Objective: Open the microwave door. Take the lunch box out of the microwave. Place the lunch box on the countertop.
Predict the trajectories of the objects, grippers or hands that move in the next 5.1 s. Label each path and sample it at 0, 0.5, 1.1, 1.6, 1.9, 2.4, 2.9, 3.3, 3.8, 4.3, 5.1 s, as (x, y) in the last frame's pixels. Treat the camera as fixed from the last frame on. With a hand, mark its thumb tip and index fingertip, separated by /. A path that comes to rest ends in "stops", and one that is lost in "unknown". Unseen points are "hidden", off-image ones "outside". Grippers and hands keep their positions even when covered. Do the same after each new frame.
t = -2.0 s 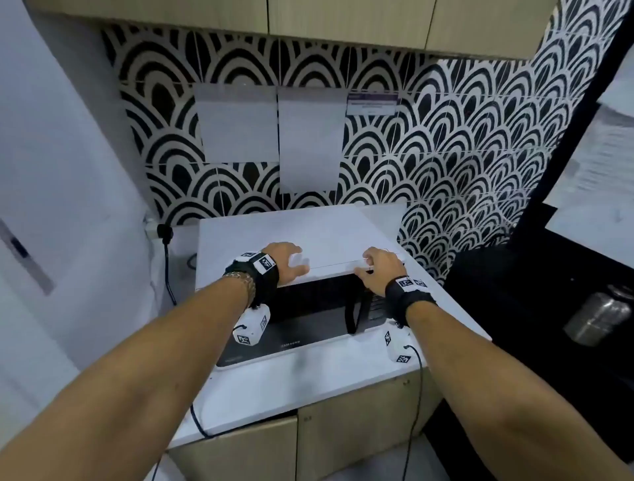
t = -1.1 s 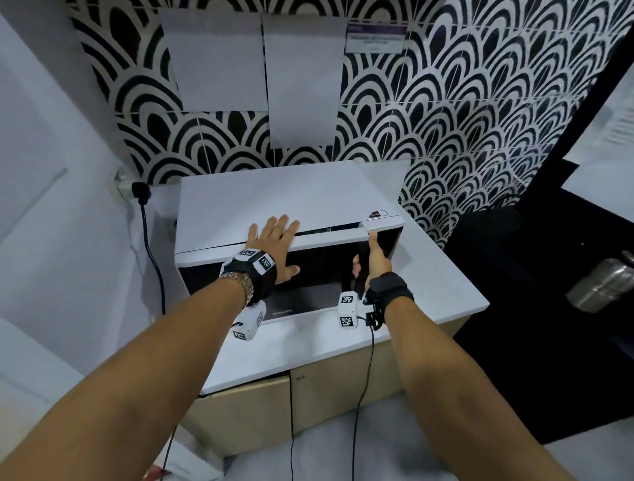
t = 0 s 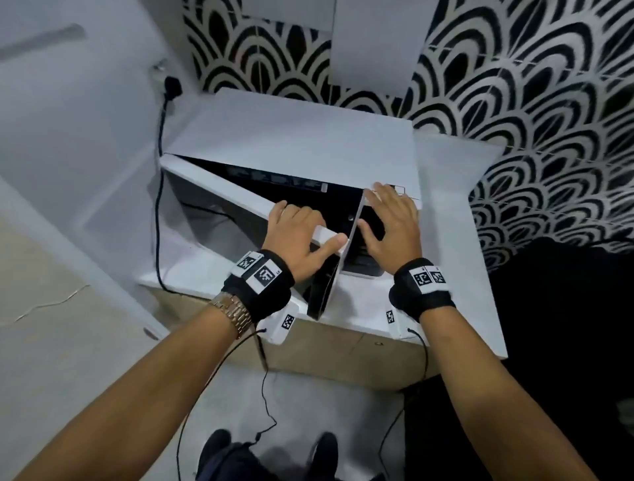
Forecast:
microwave door, black with white edge: (248, 226) (185, 246) (134, 269) (125, 266) (132, 288) stops
green lunch box with yellow lid: hidden hidden (276, 199) (276, 199) (276, 199) (276, 199) (276, 199) (273, 207) (274, 222) (281, 251) (368, 310)
left hand: (342, 234)/(321, 236) (236, 321)/(209, 279) (167, 333)/(117, 280) (137, 310)/(109, 273) (187, 272)/(157, 234) (261, 210)/(246, 198) (263, 201)/(264, 211) (261, 199)/(254, 210) (258, 233)/(248, 227) (255, 249)/(251, 239) (345, 308)/(328, 308)
right hand: (362, 219)/(368, 192) (256, 248)/(251, 222) (156, 303)/(105, 257) (129, 288)/(81, 243) (188, 265)/(181, 227) (278, 219)/(297, 212) (303, 215)/(302, 219) (292, 205)/(303, 217) (298, 240)/(302, 229) (320, 255)/(321, 254) (403, 306)/(418, 300)

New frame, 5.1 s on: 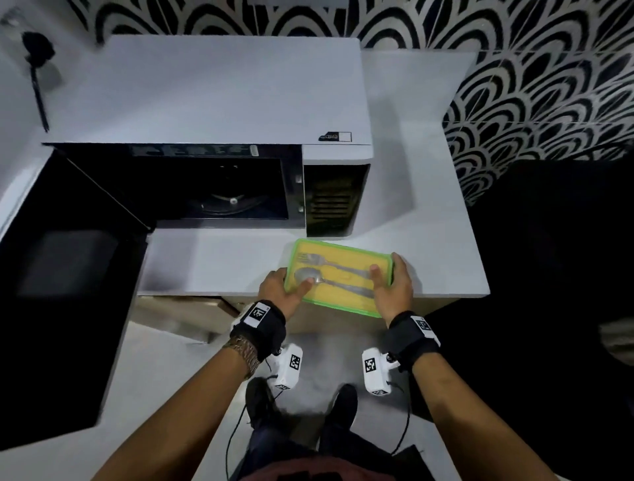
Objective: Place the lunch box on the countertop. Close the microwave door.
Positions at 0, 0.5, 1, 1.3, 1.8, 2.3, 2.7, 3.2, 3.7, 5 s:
microwave door, black with white edge: (64, 283) (64, 283) (64, 283) (64, 283) (64, 283) (64, 283) (64, 283) (64, 283) (64, 283) (157, 254)
green lunch box with yellow lid: (339, 277) (410, 267) (419, 237) (419, 216) (414, 188) stops
left hand: (313, 280)/(298, 281) (398, 279)/(367, 238) (426, 272)/(414, 227) (425, 249)/(415, 205) (423, 217)/(409, 179) (422, 225)/(406, 177) (427, 240)/(405, 193) (351, 299)/(342, 259) (208, 327)/(200, 300) (85, 420)/(125, 395)
right hand: (375, 264)/(393, 254) (404, 273)/(416, 250) (423, 237)/(419, 216) (425, 215)/(419, 196) (419, 185)/(411, 167) (418, 184)/(410, 167) (414, 185)/(415, 161) (358, 267)/(356, 252) (181, 294)/(174, 268) (114, 317)/(82, 302)

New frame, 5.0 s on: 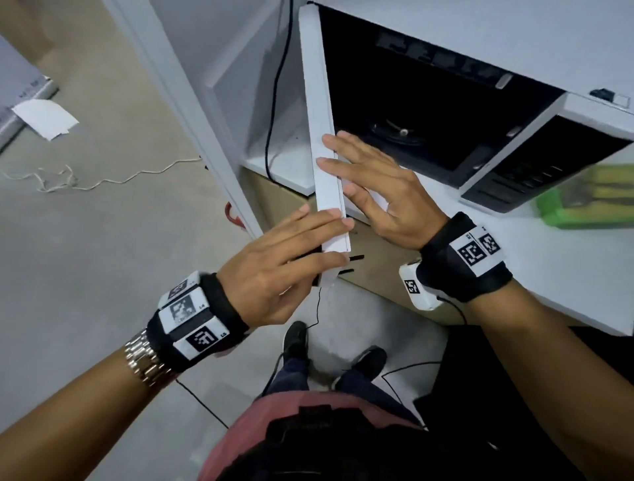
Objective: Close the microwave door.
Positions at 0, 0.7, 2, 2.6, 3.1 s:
microwave door, black with white edge: (324, 154) (356, 134) (405, 108) (410, 106) (413, 99)
left hand: (309, 257)/(342, 254) (467, 175)/(464, 130) (474, 135)/(507, 45) (470, 130)/(517, 36) (461, 131)/(515, 38)
right hand: (346, 185)/(327, 160) (479, 161)/(474, 135) (485, 125)/(544, 60) (487, 128)/(546, 61) (465, 126)/(547, 63)

